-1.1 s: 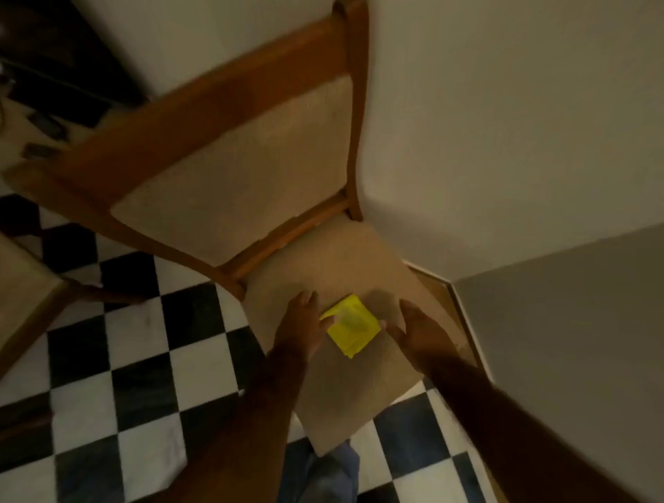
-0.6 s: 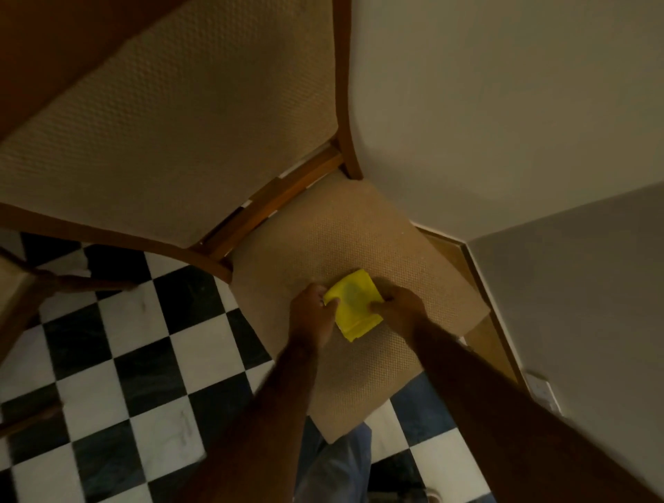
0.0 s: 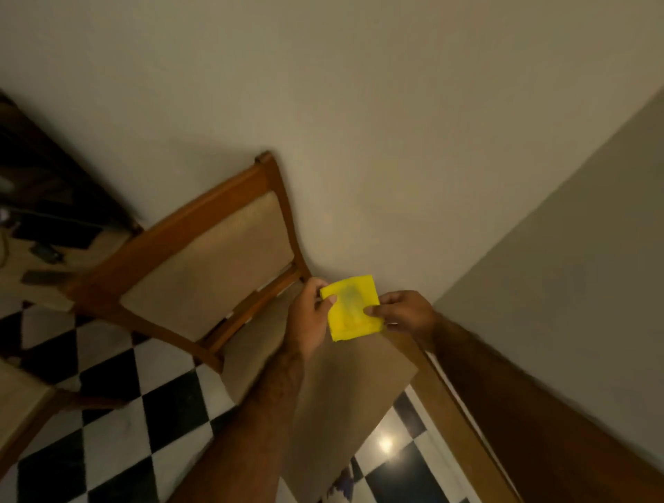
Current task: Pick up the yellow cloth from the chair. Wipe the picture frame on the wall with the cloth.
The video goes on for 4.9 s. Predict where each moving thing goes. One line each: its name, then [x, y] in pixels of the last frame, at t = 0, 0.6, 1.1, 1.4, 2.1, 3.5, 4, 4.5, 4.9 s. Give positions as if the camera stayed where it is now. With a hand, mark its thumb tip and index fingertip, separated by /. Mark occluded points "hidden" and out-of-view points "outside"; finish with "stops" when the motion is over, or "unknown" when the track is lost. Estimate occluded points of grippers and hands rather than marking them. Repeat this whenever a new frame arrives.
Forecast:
folded yellow cloth: [352, 308] outside hidden hidden hidden hidden hidden hidden hidden
left hand: [338, 294]/[337, 286] outside unknown
right hand: [371, 312]/[378, 308] outside unknown

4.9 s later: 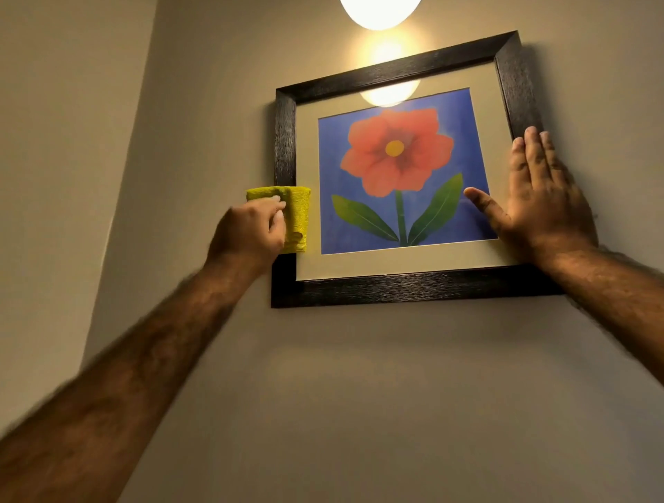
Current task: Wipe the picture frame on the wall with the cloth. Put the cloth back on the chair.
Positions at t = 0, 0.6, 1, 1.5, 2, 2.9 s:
folded yellow cloth: [281, 219] [278, 219] [271, 236] [218, 278] outside hidden
left hand: [281, 211]/[282, 197] [275, 205]/[267, 194] [262, 221]/[253, 210] [197, 267]/[191, 256] outside unknown
right hand: [473, 190]/[530, 137] [478, 186]/[529, 138] [470, 197]/[510, 147] [225, 285]/[242, 290] outside/[51, 495] unknown

